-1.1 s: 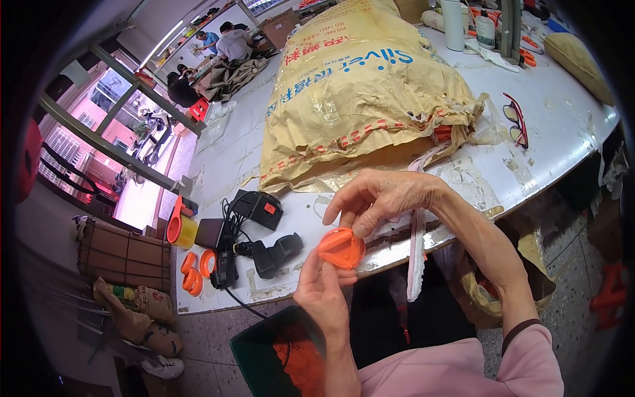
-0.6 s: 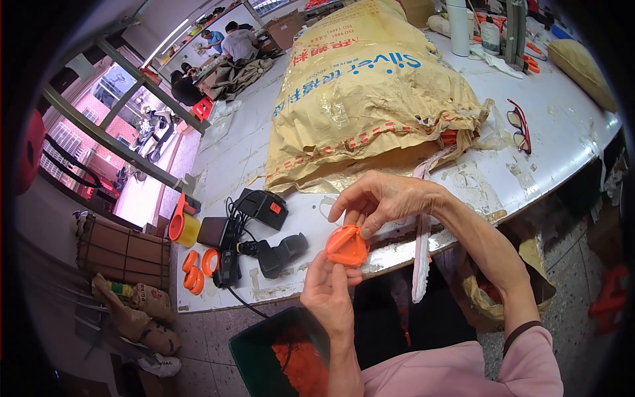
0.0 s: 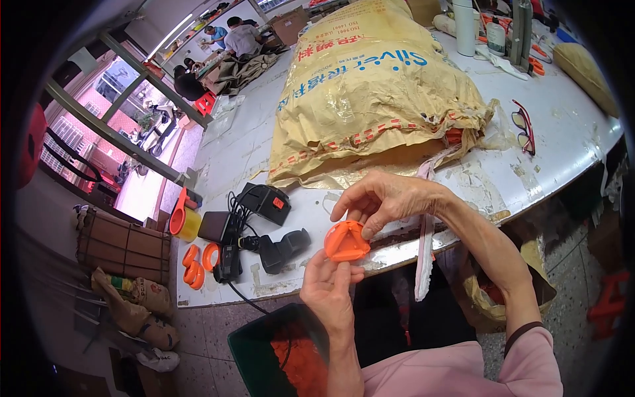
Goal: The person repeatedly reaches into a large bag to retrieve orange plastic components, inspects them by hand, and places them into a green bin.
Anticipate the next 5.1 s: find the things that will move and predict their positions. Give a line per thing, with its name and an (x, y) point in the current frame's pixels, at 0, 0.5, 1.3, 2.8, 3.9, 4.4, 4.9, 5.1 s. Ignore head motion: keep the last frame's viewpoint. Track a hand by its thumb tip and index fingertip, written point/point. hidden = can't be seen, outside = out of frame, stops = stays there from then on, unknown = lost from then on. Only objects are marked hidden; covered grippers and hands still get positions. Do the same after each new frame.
round orange plastic cap: (346, 241) (344, 233) (352, 232) (349, 232) (349, 238) (503, 255) (499, 296) hidden
left hand: (346, 261)/(328, 246) (335, 286)/(315, 268) outside (339, 255)/(319, 236) (345, 256)/(323, 238) (333, 255)/(315, 234) (356, 297)/(374, 253) outside/(515, 300)
right hand: (369, 240)/(338, 221) (367, 232)/(340, 216) (368, 231)/(349, 210) (363, 230)/(341, 218) (365, 242)/(340, 225) (515, 255)/(503, 225) (501, 296)/(501, 288) (491, 291)/(493, 276)

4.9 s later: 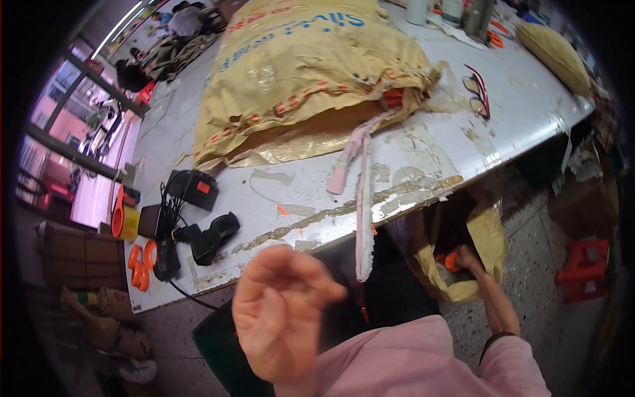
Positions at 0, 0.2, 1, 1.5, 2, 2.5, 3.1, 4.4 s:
large yellow printed sack: (310, 69) (310, 69) (310, 69) (287, 50) (272, 53) (285, 49) (290, 62) (274, 58)
left hand: (257, 300)/(275, 243) outside/(461, 320) (369, 377)/(376, 357) (297, 231)/(290, 214) (288, 235)/(286, 216) (294, 236)/(293, 216) (280, 237)/(278, 220) (283, 225)/(280, 211)
right hand: (454, 262)/(453, 254) (443, 259)/(443, 243) (312, 182)/(294, 173) (347, 89)/(346, 76) (276, 74)/(279, 66) (259, 3)/(260, 5) outside (323, 129)/(318, 122)

